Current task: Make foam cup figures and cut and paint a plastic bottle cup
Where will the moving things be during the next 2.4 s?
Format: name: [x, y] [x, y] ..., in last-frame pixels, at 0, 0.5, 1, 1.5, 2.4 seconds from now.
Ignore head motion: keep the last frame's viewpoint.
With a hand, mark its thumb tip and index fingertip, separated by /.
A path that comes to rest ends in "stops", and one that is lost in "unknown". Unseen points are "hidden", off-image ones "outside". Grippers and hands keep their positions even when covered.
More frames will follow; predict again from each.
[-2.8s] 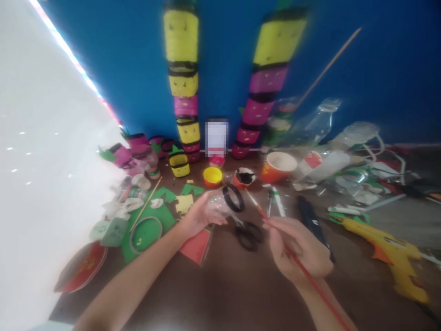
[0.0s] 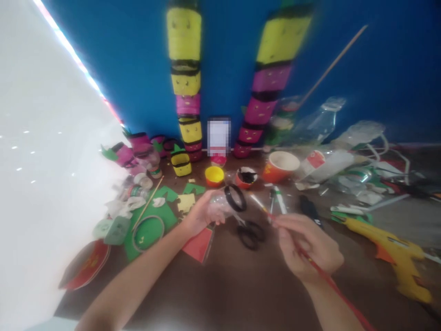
red paintbrush: [305, 255] [305, 202] [305, 198] [316, 232] [298, 248]
left hand: [212, 193]/[223, 192] [213, 198]/[218, 188] [213, 197]/[219, 187] [214, 196]/[221, 189] [218, 200]/[222, 189]
right hand: [279, 224]/[273, 222] [263, 184]/[261, 182] [263, 183]/[263, 183] [283, 207]/[279, 204] [271, 223]/[265, 220]

